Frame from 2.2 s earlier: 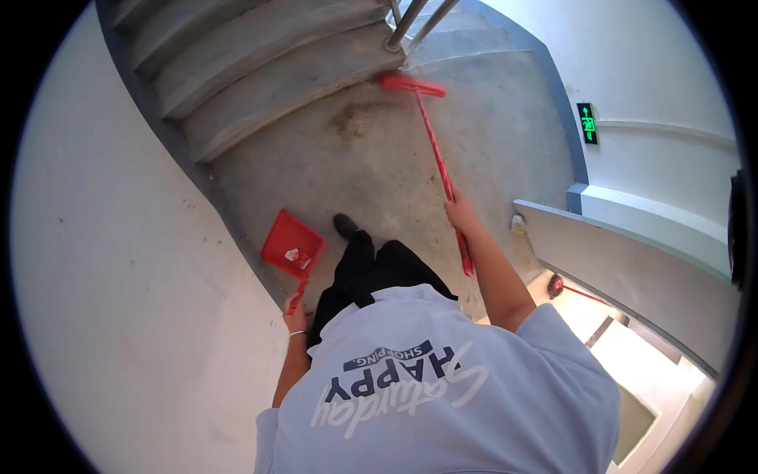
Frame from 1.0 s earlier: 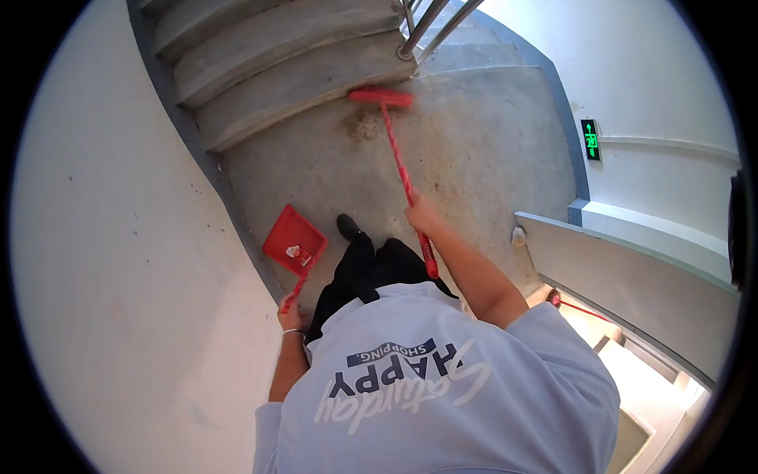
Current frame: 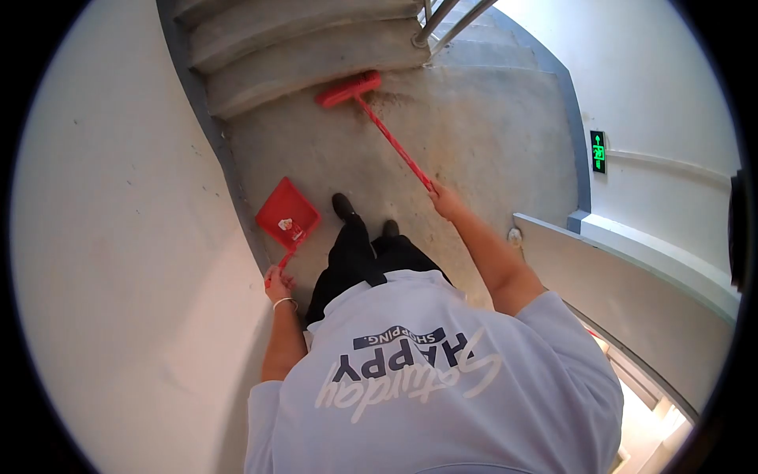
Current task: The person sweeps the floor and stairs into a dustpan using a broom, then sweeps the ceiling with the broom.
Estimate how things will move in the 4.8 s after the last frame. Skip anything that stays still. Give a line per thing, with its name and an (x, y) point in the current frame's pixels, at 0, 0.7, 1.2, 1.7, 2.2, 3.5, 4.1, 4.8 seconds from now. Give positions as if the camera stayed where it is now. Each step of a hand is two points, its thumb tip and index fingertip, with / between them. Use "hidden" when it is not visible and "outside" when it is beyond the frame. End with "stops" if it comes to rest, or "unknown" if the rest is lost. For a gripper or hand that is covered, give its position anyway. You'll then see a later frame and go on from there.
red broom: (390, 137) (362, 157) (463, 177) (421, 185) (425, 265) (350, 324) (346, 335) (383, 349)
red long-handled dustpan: (289, 220) (296, 221) (304, 226) (311, 243) (302, 270) (287, 295) (280, 296) (271, 299)
left hand: (277, 267)/(276, 265) (266, 286)/(269, 286) (268, 301)/(273, 299) (266, 299)/(268, 296) (266, 310)/(266, 306) (248, 309)/(248, 306) (234, 314)/(234, 311) (218, 322)/(218, 319)
right hand: (429, 194)/(429, 178) (416, 185)/(412, 176) (518, 204)/(517, 196) (447, 227)/(448, 224) (446, 319)/(448, 310) (360, 384)/(368, 368) (360, 403)/(367, 385) (378, 394)/(386, 380)

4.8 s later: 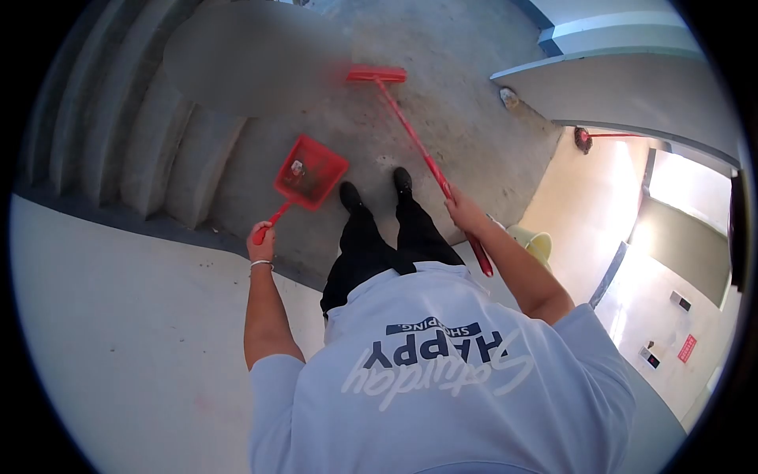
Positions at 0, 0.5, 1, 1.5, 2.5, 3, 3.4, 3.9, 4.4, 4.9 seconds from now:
red broom: (420, 147) (391, 217) (500, 187) (408, 217) (388, 165) (386, 192) (443, 157) (391, 141) (357, 148) (336, 204)
red long-handled dustpan: (308, 177) (313, 183) (322, 171) (319, 165) (309, 159) (305, 165) (302, 173) (297, 179) (293, 210) (291, 215)
left hand: (271, 228)/(269, 225) (272, 229)/(270, 223) (261, 203)/(261, 198) (267, 194)/(268, 188) (260, 207)/(258, 200) (261, 212)/(258, 206) (256, 223)/(253, 216) (256, 232)/(255, 232) (267, 274)/(267, 275) (273, 282)/(272, 281)
right hand: (447, 198)/(447, 183) (440, 263)/(433, 245) (497, 213)/(494, 212) (448, 266)/(438, 249) (434, 234)/(431, 211) (444, 246)/(436, 218) (460, 208)/(457, 185) (425, 189)/(422, 166) (393, 180)/(388, 167) (398, 232)/(384, 209)

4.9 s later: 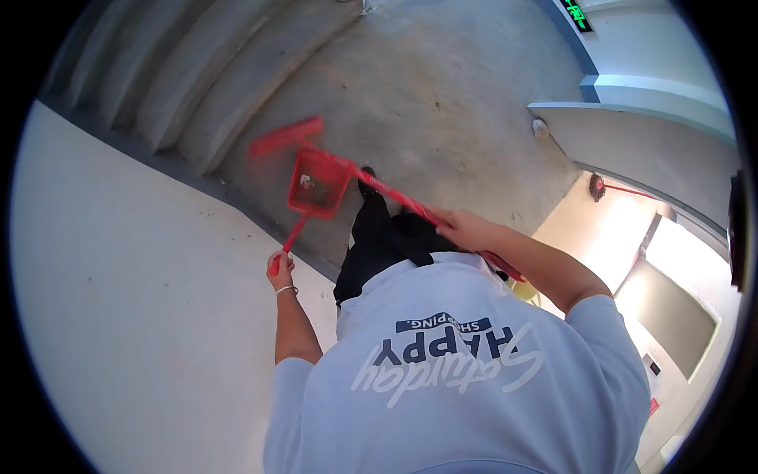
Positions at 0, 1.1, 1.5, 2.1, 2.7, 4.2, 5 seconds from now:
red broom: (384, 190) (483, 137) (512, 131) (527, 76) (594, 19) (576, 14) (584, 16)
red long-handled dustpan: (317, 188) (337, 104) (376, 56) (392, 48) (413, 35) outside outside
left hand: (283, 252)/(282, 251) (267, 183)/(267, 182) (288, 126)/(289, 127) (328, 88)/(335, 97) (369, 61)/(370, 72) (463, 8)/(460, 20) outside
right hand: (440, 231)/(429, 206) (500, 219)/(499, 210) (519, 206)/(516, 206) (576, 111)/(572, 110) (620, 29)/(614, 27) (609, 31)/(606, 29) (612, 24)/(609, 22)

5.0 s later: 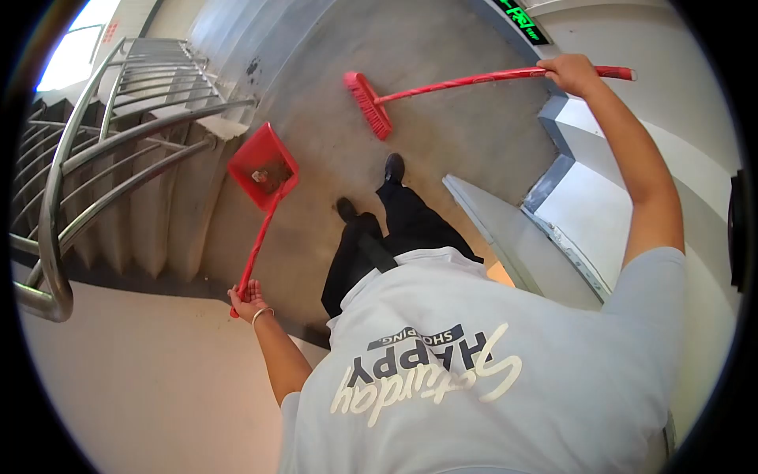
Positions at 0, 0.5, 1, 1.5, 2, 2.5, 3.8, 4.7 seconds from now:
red broom: (471, 81) (439, 105) (403, 48) (420, 135) (412, 18) (479, 80) (530, 145) (516, 205)
red long-handled dustpan: (265, 173) (268, 129) (279, 105) (302, 99) (328, 99) (330, 96) (343, 103) (340, 107)
left hand: (229, 290)/(237, 286) (212, 205)/(216, 203) (227, 141)/(227, 141) (253, 119)/(250, 121) (247, 127)/(246, 128) (245, 130)/(244, 129) (242, 121)/(240, 121) (241, 115)/(239, 115)
right hand: (549, 76)/(543, 68) (497, 148)/(498, 141) (436, 116)/(438, 113) (425, 227)/(435, 217) (434, 87)/(441, 73) (476, 155)/(482, 149) (503, 213)/(505, 209) (490, 225)/(487, 224)

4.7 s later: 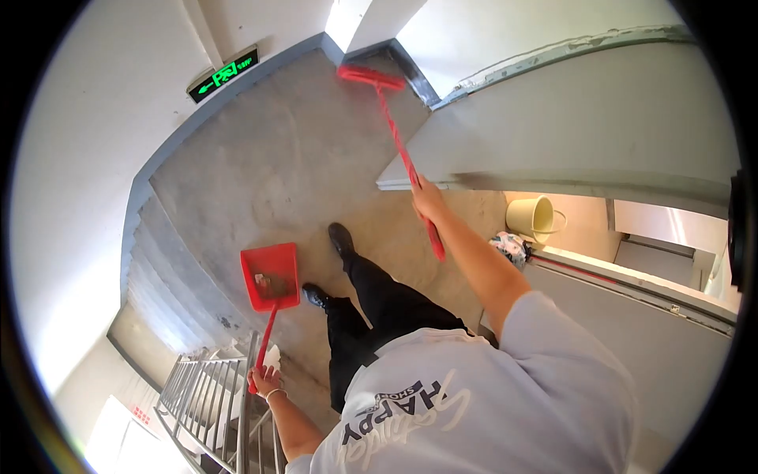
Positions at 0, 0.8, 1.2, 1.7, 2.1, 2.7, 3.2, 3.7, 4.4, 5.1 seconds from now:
red broom: (400, 147) (410, 142) (424, 155) (417, 207) (375, 114) (376, 156) (349, 225) (364, 156) (402, 185) (400, 308)
red long-handled dustpan: (271, 283) (274, 277) (274, 280) (273, 282) (271, 280) (269, 282) (268, 292) (271, 293) (274, 291) (278, 308)
right hand: (414, 183)/(412, 184) (415, 170)/(411, 170) (431, 193)/(427, 188) (443, 254)/(437, 245) (353, 138)/(351, 133) (401, 204)/(400, 187) (402, 279)/(398, 258) (376, 190)/(378, 183) (410, 222)/(410, 211) (416, 332)/(408, 322)

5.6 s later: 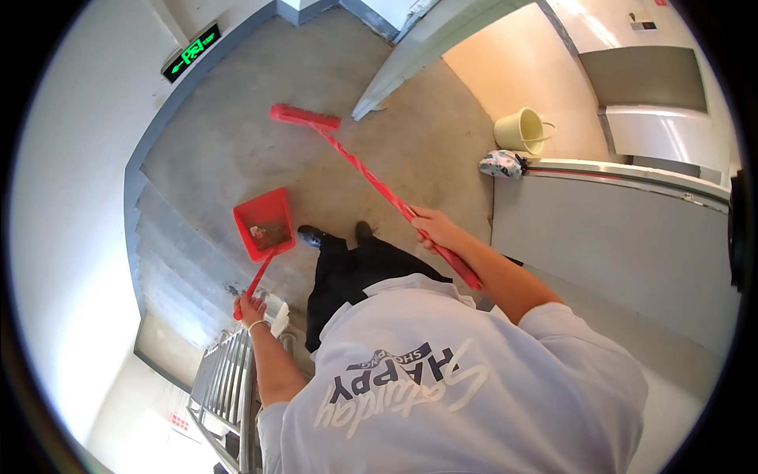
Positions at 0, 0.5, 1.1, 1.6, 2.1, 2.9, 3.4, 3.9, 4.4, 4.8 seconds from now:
red broom: (377, 184) (477, 186) (468, 177) (453, 222) (403, 236) (477, 193) (475, 232) (490, 194) (482, 232) (476, 178)
red long-handled dustpan: (265, 231) (286, 227) (291, 226) (287, 235) (284, 238) (295, 232) (299, 228) (306, 224) (301, 226) (298, 226)
right hand: (415, 222)/(406, 209) (492, 225)/(486, 219) (483, 219)/(484, 206) (465, 269)/(464, 257) (428, 285)/(425, 266) (469, 216)/(468, 215) (485, 282)/(484, 268) (486, 212)/(483, 208) (492, 284)/(489, 272) (471, 199)/(468, 198)

